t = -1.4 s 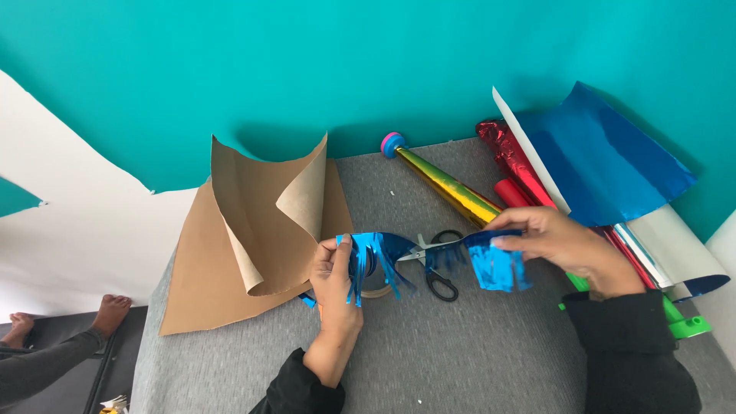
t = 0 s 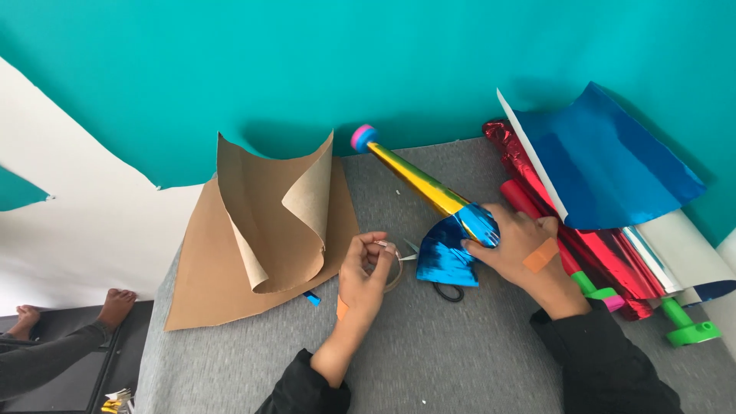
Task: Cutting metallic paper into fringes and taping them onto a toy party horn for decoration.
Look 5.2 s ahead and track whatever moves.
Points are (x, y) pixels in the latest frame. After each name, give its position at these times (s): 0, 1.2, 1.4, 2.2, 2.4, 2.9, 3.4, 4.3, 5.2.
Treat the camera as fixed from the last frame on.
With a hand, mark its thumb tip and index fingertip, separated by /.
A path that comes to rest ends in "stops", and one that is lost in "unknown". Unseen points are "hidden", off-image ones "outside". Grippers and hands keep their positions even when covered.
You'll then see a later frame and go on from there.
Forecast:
blue metallic fringe strip: (453, 241) (467, 228) (479, 223) (476, 238) stops
gold party horn: (428, 187) (457, 167) (472, 163) (465, 192) (475, 197) stops
roll of clear tape: (379, 267) (381, 268) (381, 266) (400, 224) (411, 227) (429, 233) (415, 250) (409, 253) (418, 259)
left hand: (390, 250)/(387, 237) (372, 247)/(380, 237) (397, 273)/(382, 262) (389, 257)/(389, 249) (396, 261)/(397, 253) (401, 265)/(408, 249) (421, 284)/(416, 267) (403, 276)/(411, 276) (409, 290)/(412, 285)
right hand: (465, 244)/(484, 210) (486, 227)/(506, 199) (495, 227)/(523, 196) (493, 260)/(526, 192) (481, 232)/(507, 185) (423, 271)/(416, 265) (412, 296)/(406, 289) (410, 303)/(404, 294) (416, 296)/(410, 279)

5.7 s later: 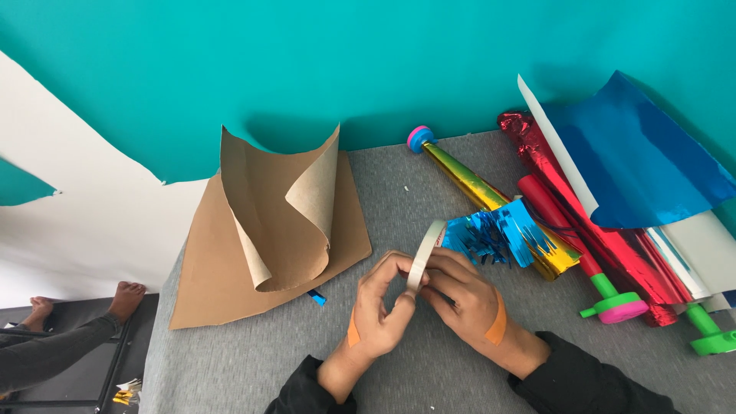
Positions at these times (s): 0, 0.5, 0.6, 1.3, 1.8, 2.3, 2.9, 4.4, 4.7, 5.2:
roll of clear tape: (425, 256) (417, 282) (413, 285) (415, 293) (416, 292) (413, 293) (415, 295) (425, 250) (441, 245) (447, 247)
left hand: (408, 297)/(421, 283) (387, 279)/(407, 267) (388, 283)/(404, 268) (405, 290)/(414, 286) (402, 289)/(411, 283) (398, 290)/(409, 284) (403, 291)/(412, 287) (425, 286)/(424, 261) (424, 264)/(427, 249) (418, 265)/(422, 255)
right hand: (422, 295)/(419, 283) (443, 284)/(437, 264) (432, 286)/(416, 280) (427, 299)/(421, 304) (423, 301)/(415, 302) (424, 297)/(413, 301) (422, 300)/(413, 304) (438, 275)/(423, 278) (437, 274)/(426, 259) (433, 275)/(429, 258)

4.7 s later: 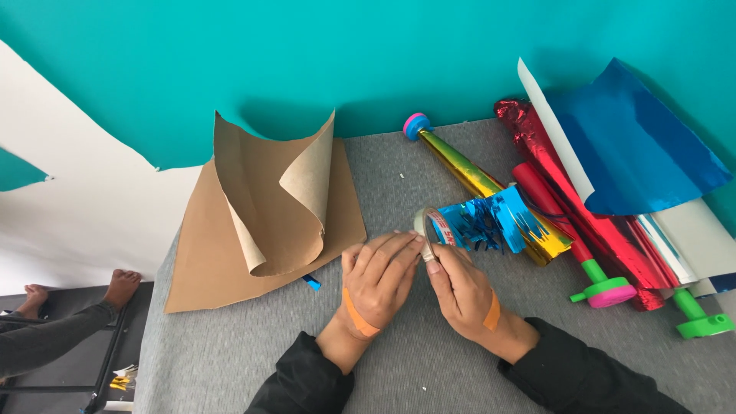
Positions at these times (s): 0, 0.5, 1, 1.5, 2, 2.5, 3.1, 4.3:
blue metallic fringe strip: (484, 221) (484, 221) (484, 221) (484, 221) (489, 209) (482, 218) (474, 209) (472, 208)
roll of clear tape: (435, 236) (441, 238) (426, 250) (391, 273) (390, 274) (394, 278) (375, 261) (371, 259)
black-handled scissors: (439, 250) (439, 250) (439, 250) (439, 250) (439, 250) (438, 246) (418, 267) (424, 308)
left hand: (418, 255)/(421, 240) (412, 256)/(416, 246) (380, 235)/(384, 228) (354, 221)/(355, 221) (361, 227)/(365, 226) (361, 229)/(364, 227) (350, 224)/(352, 220) (349, 221)/(355, 220)
right hand: (431, 265)/(420, 250) (427, 266)/(424, 249) (420, 277)/(414, 263) (414, 276)/(398, 279) (469, 223)/(462, 214) (445, 278)/(450, 255) (448, 257)/(441, 243) (451, 320)/(422, 282)

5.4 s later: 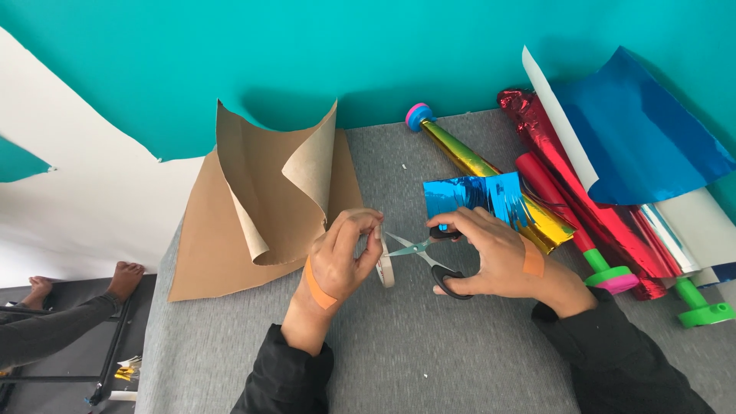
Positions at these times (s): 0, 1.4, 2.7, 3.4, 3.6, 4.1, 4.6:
roll of clear tape: (383, 258) (390, 283) (390, 279) (387, 260) (388, 254) (393, 252) (395, 255)
black-handled scissors: (427, 253) (427, 260) (435, 276) (446, 277) stops
small piece of clear tape: hidden hidden (419, 265) (399, 295) (390, 319) (380, 312) (380, 308)
left hand: (376, 224)/(379, 224) (387, 230)/(391, 229) (407, 251)/(408, 246) (398, 253)/(406, 234) (401, 242)/(408, 228) (399, 235)/(406, 224) (393, 236)/(398, 223)
right hand: (440, 293)/(431, 225) (452, 283)/(434, 240) (436, 276)/(427, 268) (407, 316)/(410, 313) (398, 322)/(403, 315) (388, 316)/(395, 315) (387, 313)/(407, 294)

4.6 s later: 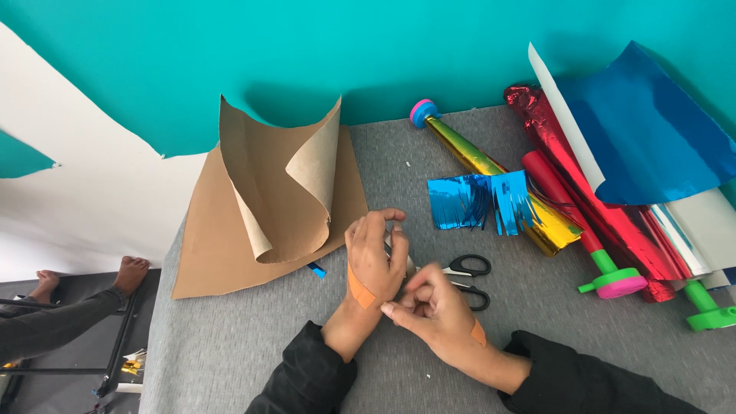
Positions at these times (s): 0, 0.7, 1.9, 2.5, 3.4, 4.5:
roll of clear tape: (398, 253) (392, 252) (401, 258) (400, 258) (393, 248) (411, 225)
small piece of clear tape: (383, 306) (385, 304) (390, 310) (386, 308) (373, 307) (365, 320)
left hand: (396, 233)/(401, 220) (387, 228)/(395, 216) (391, 236)/(402, 223) (386, 234)/(397, 220) (393, 228)/(400, 215) (408, 238)/(420, 231)
right hand: (390, 311)/(410, 292) (390, 316)/(408, 295) (395, 322)/(403, 300) (393, 322)/(392, 315) (406, 274)/(403, 261) (417, 262)/(417, 260)

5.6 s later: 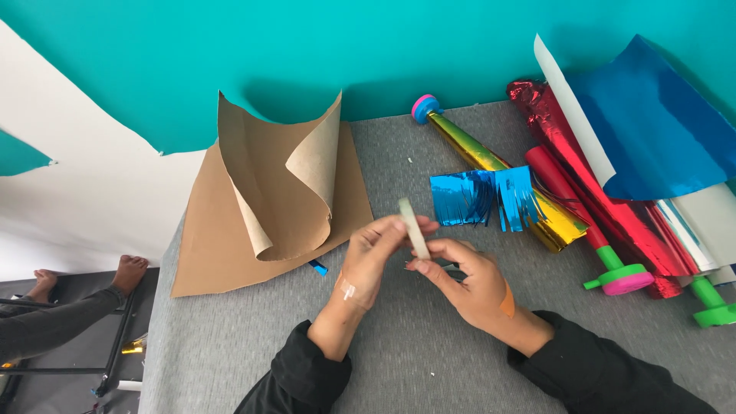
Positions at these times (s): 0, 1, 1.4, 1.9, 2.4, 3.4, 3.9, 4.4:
roll of clear tape: (414, 230) (417, 244) (417, 242) (444, 228) (448, 227) (423, 238) (432, 229) (430, 217)
small piece of clear tape: (347, 291) (346, 292) (348, 290) (370, 310) (376, 316) (351, 298) (359, 305) (373, 317)
left hand: (409, 220)/(426, 224) (413, 221)/(430, 236) (406, 216)/(434, 220) (425, 237)/(440, 236) (439, 254)/(450, 260) (406, 226)/(436, 219) (431, 257)/(439, 220) (437, 261)/(442, 223)
right hand: (416, 263)/(413, 251) (437, 262)/(415, 257) (429, 268)/(409, 245) (471, 219)/(446, 205) (462, 218)/(442, 203) (459, 220)/(464, 207) (440, 242)/(450, 221) (440, 241)/(437, 244)

